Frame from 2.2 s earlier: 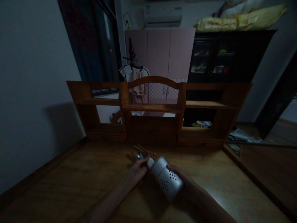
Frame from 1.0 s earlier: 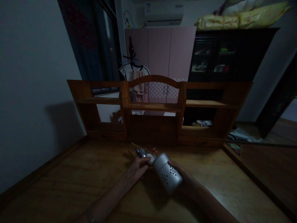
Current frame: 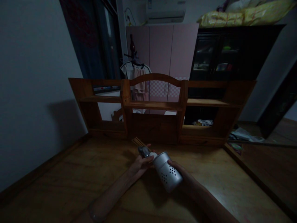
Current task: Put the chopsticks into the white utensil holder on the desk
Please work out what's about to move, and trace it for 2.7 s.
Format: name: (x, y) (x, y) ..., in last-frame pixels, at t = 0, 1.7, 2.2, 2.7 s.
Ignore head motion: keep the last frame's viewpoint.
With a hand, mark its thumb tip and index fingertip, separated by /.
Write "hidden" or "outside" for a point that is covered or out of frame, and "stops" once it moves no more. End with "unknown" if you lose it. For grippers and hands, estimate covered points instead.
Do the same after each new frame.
left hand: (153, 156)/(149, 143) (153, 155)/(153, 153) unknown

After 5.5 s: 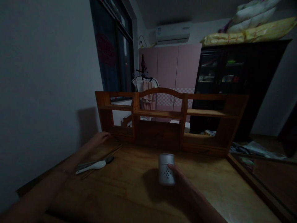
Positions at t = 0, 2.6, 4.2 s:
white perforated utensil holder: (166, 169) (126, 147) (126, 147)
right hand: (169, 164)/(166, 164) (172, 164)/(177, 177) (170, 166)/(175, 175)

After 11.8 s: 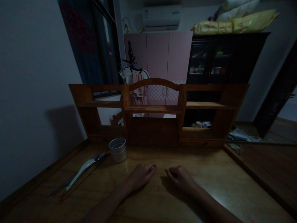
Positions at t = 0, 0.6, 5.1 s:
right hand: (167, 170)/(171, 181) (167, 170)/(171, 181) (176, 161)/(181, 169)

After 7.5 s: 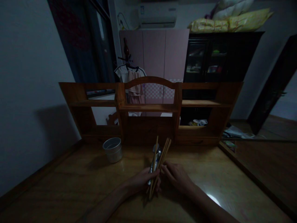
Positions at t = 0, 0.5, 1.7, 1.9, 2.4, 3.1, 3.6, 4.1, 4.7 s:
bunch of chopsticks and spoons: (155, 167) (157, 169) (156, 176) (156, 177) (156, 176) (157, 178) (156, 178) (155, 179) (154, 180)
left hand: (159, 170)/(161, 176) (160, 173)/(163, 177) (161, 179)/(157, 158) (160, 179)/(157, 158) (159, 176)/(158, 163) (157, 178)/(157, 162) (158, 178)/(155, 164) (153, 178)/(157, 162) (151, 173)/(155, 162)
right hand: (163, 167)/(163, 172) (164, 165)/(164, 172) (161, 169)/(163, 173) (161, 169)/(163, 172) (164, 168)/(165, 170) (166, 164)/(165, 168) (167, 167)/(159, 162) (164, 170)/(158, 161) (163, 170)/(159, 160)

